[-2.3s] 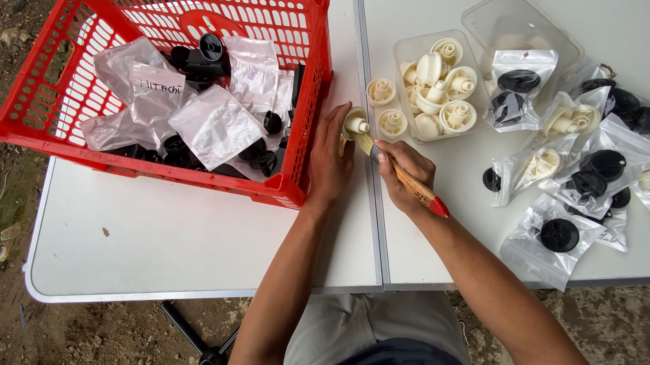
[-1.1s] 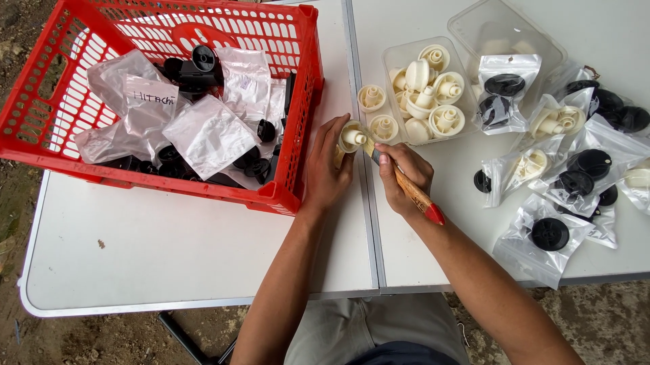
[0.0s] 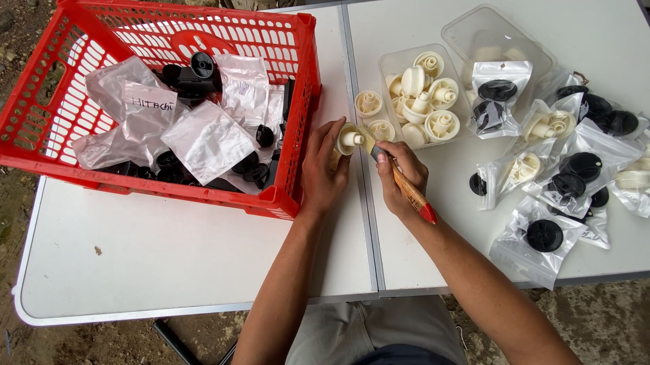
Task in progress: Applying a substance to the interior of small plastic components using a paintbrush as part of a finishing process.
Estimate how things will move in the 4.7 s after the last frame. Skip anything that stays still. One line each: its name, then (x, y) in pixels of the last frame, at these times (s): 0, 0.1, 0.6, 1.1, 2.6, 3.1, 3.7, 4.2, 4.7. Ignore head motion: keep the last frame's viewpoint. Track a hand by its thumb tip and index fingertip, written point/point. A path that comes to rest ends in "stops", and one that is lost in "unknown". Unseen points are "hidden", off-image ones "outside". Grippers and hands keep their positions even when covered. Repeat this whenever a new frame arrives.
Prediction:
wooden paintbrush with red tip: (399, 179) (398, 178) (404, 187) (399, 191) (397, 183) (392, 195) stops
left hand: (348, 152)/(344, 117) (355, 155)/(351, 122) (355, 154)/(343, 131) (346, 158)/(337, 126) (345, 151)/(336, 121) (336, 150)/(338, 118) (334, 162)/(342, 127) stops
right hand: (384, 155)/(377, 147) (387, 156)/(380, 147) (386, 160)/(375, 159) (380, 167)/(367, 163) (383, 163)/(371, 144) (376, 173)/(364, 156) (383, 170)/(368, 163) (382, 171)/(369, 166) (384, 168)/(368, 157)

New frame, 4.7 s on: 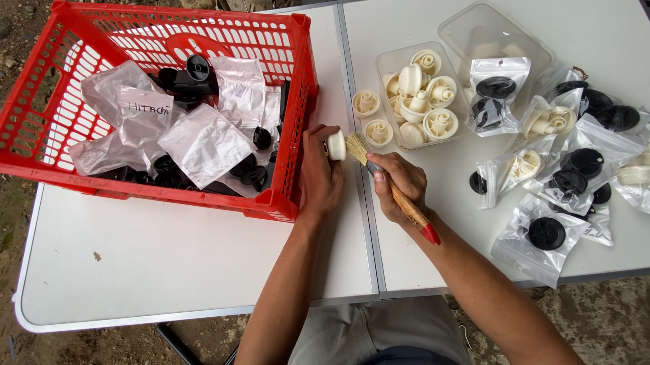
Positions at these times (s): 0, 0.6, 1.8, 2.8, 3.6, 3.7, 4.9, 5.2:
cream plastic knob: (337, 145) (335, 144) (337, 145) (340, 146) (338, 145) (338, 145) (337, 138) (343, 132)
left hand: (330, 160)/(335, 128) (328, 157)/(333, 126) (331, 156)/(335, 127) (332, 158)/(338, 129) (330, 159)/(336, 129) (330, 158)/(334, 128) (336, 157)/(333, 120) (349, 148)/(332, 115)
right hand: (381, 168)/(365, 157) (370, 172)/(358, 170) (376, 176)/(362, 171) (385, 174)/(369, 159) (377, 173)/(362, 167) (372, 174)/(357, 176) (373, 170)/(359, 159) (390, 168)/(375, 153)

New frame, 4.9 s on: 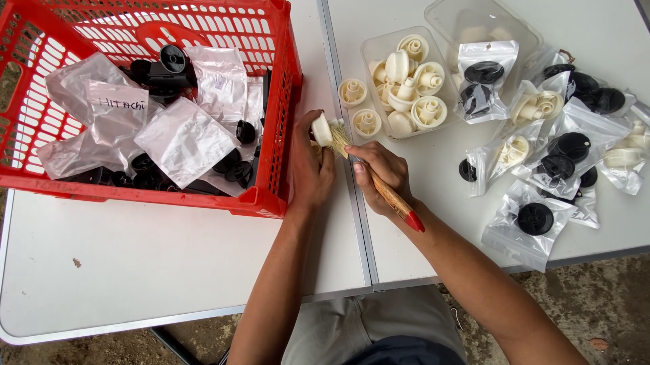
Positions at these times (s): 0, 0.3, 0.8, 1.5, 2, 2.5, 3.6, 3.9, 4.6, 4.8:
wooden paintbrush with red tip: (379, 184) (392, 182) (388, 181) (386, 175) (392, 180) (397, 178) (391, 178) (384, 173) (381, 172) (387, 181)
cream plastic knob: (323, 130) (329, 124) (332, 122) (334, 126) (335, 125) (338, 125) (326, 125) (317, 120) (323, 127) (323, 124)
left hand: (322, 149)/(318, 111) (336, 140)/(317, 106) (340, 139)/(319, 106) (345, 140)/(326, 117) (343, 144)/(320, 115) (338, 144)/(327, 118) (324, 131)/(314, 107) (302, 129)/(299, 103) (317, 132)/(311, 108) (321, 132)/(309, 104)
right hand: (361, 162)/(346, 151) (379, 160)/(363, 145) (373, 158)/(358, 145) (372, 153)/(366, 139) (372, 157)/(357, 157) (382, 157)/(366, 157) (370, 157)/(358, 156) (371, 154)/(357, 139) (360, 145)/(349, 142) (371, 156)/(357, 147)

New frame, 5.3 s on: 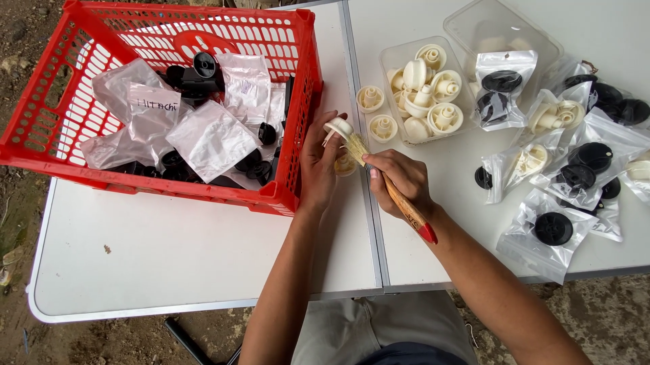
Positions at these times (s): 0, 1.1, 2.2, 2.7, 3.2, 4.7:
wooden paintbrush with red tip: (393, 192) (400, 186) (385, 187) (374, 183) (381, 167) (388, 180)
cream plastic knob: (339, 130) (348, 128) (422, 108) (423, 124) stops
cream plastic knob: (344, 163) (344, 163) (344, 163) (350, 152) (354, 143) (340, 137)
left hand: (338, 132)/(333, 112) (335, 134)/(332, 114) (429, 125)/(412, 99) (385, 108)/(373, 110) (351, 161)/(350, 133) (346, 153)/(333, 121)
right hand: (374, 167)/(363, 161) (374, 160)/(365, 156) (358, 167)/(357, 160) (349, 176)/(347, 141) (363, 154)/(366, 139) (363, 165)/(360, 155)

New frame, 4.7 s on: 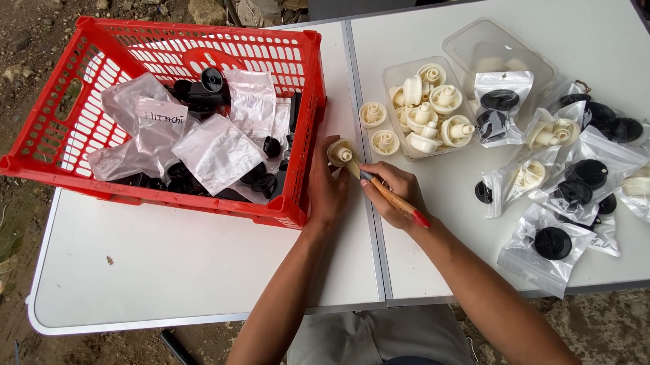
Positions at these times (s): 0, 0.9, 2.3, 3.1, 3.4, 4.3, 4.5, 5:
wooden paintbrush with red tip: (389, 195) (394, 200) (397, 193) (418, 172) (421, 171) (395, 193) (402, 189) (397, 187)
cream plastic knob: (342, 153) (347, 152) (353, 156) (361, 163) (357, 161) (348, 155) stops
left hand: (347, 167)/(335, 137) (351, 167)/(342, 135) (352, 170)/(349, 134) (363, 174)/(368, 148) (363, 172)/(361, 145) (353, 168)/(345, 137) (357, 169)/(354, 142) (357, 168)/(347, 138)
right hand: (364, 180)/(361, 170) (370, 180)/(365, 179) (371, 171)/(365, 171) (400, 151)/(387, 154) (402, 150)/(392, 155) (365, 179)/(368, 185) (375, 171)/(377, 164) (376, 167)/(376, 172)

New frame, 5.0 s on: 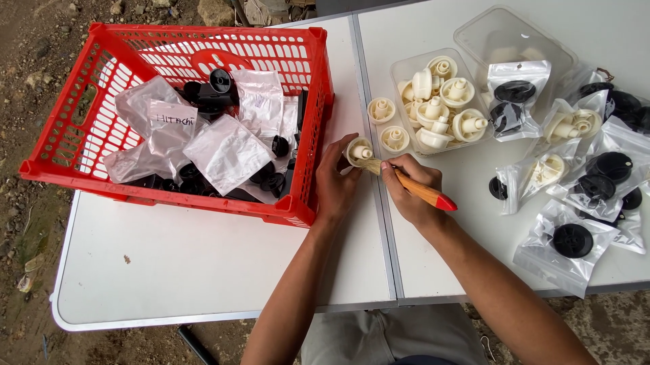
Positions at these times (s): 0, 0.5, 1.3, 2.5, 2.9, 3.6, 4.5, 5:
wooden paintbrush with red tip: (408, 184) (416, 179) (410, 196) (422, 193) (416, 189) (413, 189) (407, 186) (406, 192)
left hand: (367, 164)/(357, 134) (376, 167)/(359, 135) (368, 163)/(350, 132) (372, 165)/(354, 133) (376, 163)/(356, 132) (363, 167)/(359, 138) (352, 168)/(351, 135) (349, 172)/(354, 138)
right hand: (386, 164)/(387, 168) (392, 154)/(393, 149) (382, 169)/(381, 165) (401, 165)/(395, 170) (396, 163)/(391, 160) (390, 163)/(385, 158) (385, 165)/(377, 170) (386, 170)/(377, 159)

